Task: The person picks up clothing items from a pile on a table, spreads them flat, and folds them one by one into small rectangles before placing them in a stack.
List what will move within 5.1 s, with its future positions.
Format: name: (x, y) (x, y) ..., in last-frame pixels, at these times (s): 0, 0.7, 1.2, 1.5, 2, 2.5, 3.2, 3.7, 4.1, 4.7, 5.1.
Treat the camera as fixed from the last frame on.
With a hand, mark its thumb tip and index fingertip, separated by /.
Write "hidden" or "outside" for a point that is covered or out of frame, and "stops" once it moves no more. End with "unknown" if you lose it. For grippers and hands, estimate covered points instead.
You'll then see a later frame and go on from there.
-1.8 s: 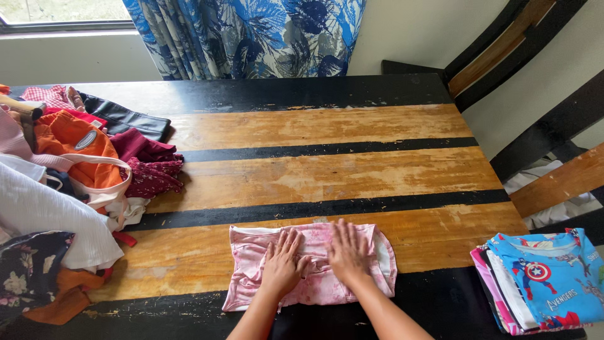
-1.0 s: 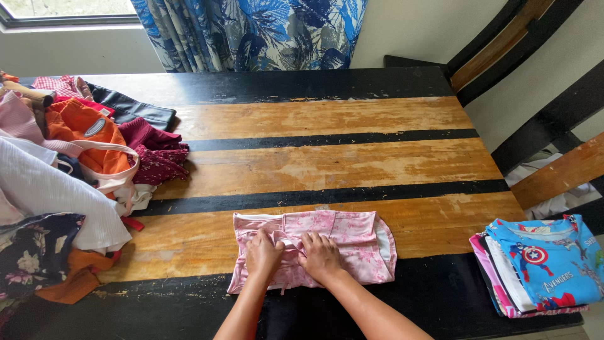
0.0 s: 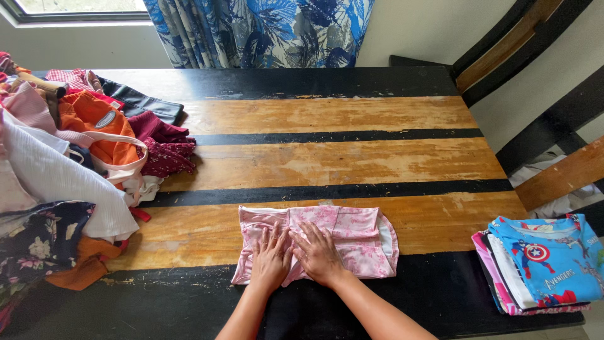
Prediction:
pink floral top: (316, 244) (315, 241) (308, 241) (314, 240) (303, 239) (302, 240) (299, 241) (300, 241) (301, 240) (309, 227) (306, 227)
left hand: (292, 249)/(287, 226) (301, 235)/(294, 215) (346, 248)/(338, 224) (352, 247)/(346, 225) (299, 217)/(319, 226) (323, 242)/(323, 232) (326, 238)/(324, 216) (325, 237)/(318, 214) (336, 251)/(321, 226) (319, 271)/(323, 236) (299, 256)/(305, 245)
right hand: (293, 251)/(292, 233) (379, 228)/(403, 220) (364, 229)/(373, 229) (372, 221)/(366, 216) (327, 230)/(340, 205) (339, 233)/(339, 216) (331, 234)/(334, 211) (330, 248)/(338, 222) (347, 229)/(364, 215) (356, 239)/(353, 242) (341, 253)/(357, 218)

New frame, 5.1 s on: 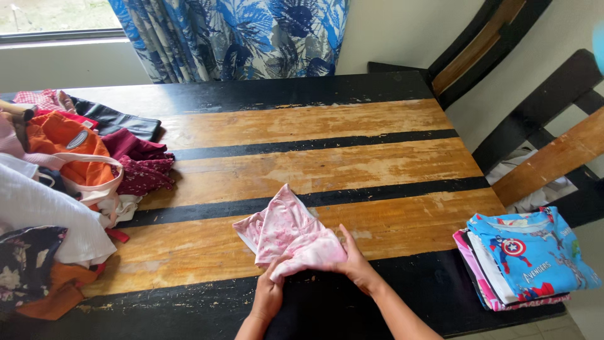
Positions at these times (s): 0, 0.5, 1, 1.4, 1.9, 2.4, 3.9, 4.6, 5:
left hand: (282, 268)/(289, 257) (260, 266)/(263, 263) (260, 249)/(259, 245) (251, 235)/(252, 239) (274, 238)/(279, 217) (287, 242)/(262, 218) (256, 263)/(253, 268) (258, 262)/(258, 265) (247, 250)/(265, 262)
right hand: (324, 262)/(339, 225) (317, 262)/(309, 253) (309, 227)/(313, 233) (308, 219)/(314, 227) (295, 224)/(296, 207) (290, 233)/(293, 211) (295, 261)/(293, 253) (278, 283)/(280, 246) (288, 252)/(281, 234)

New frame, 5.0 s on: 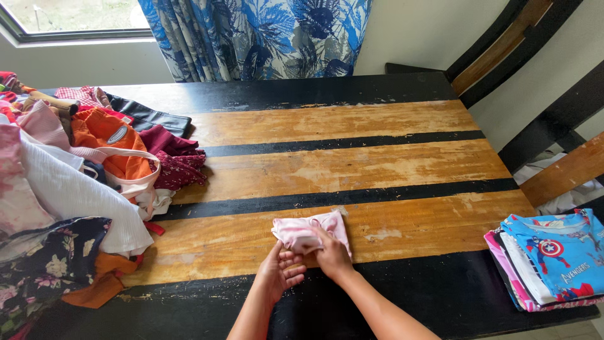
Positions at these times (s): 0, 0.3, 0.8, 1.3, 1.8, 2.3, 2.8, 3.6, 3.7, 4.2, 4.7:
pink floral top: (311, 234) (307, 227) (310, 237) (334, 239) (423, 230) (578, 233) (569, 249) (582, 252) (581, 252) outside (589, 252)
left hand: (279, 242)/(295, 255) (294, 248)/(323, 265) (295, 248)/(303, 239) (319, 257)/(326, 240) (402, 247)/(406, 228) (564, 257)/(562, 230) (573, 271)/(559, 244) (541, 260)/(527, 263) (541, 266)/(528, 267) (500, 255)/(497, 255) (367, 243)/(366, 240)
right hand: (318, 245)/(312, 228) (326, 224)/(313, 222) (355, 243)/(339, 223) (375, 236)/(360, 232) (469, 229)/(446, 213) outside outside/(601, 242) (562, 247)/(573, 221) (560, 249)/(570, 223) (531, 238)/(538, 217) (398, 246)/(395, 238)

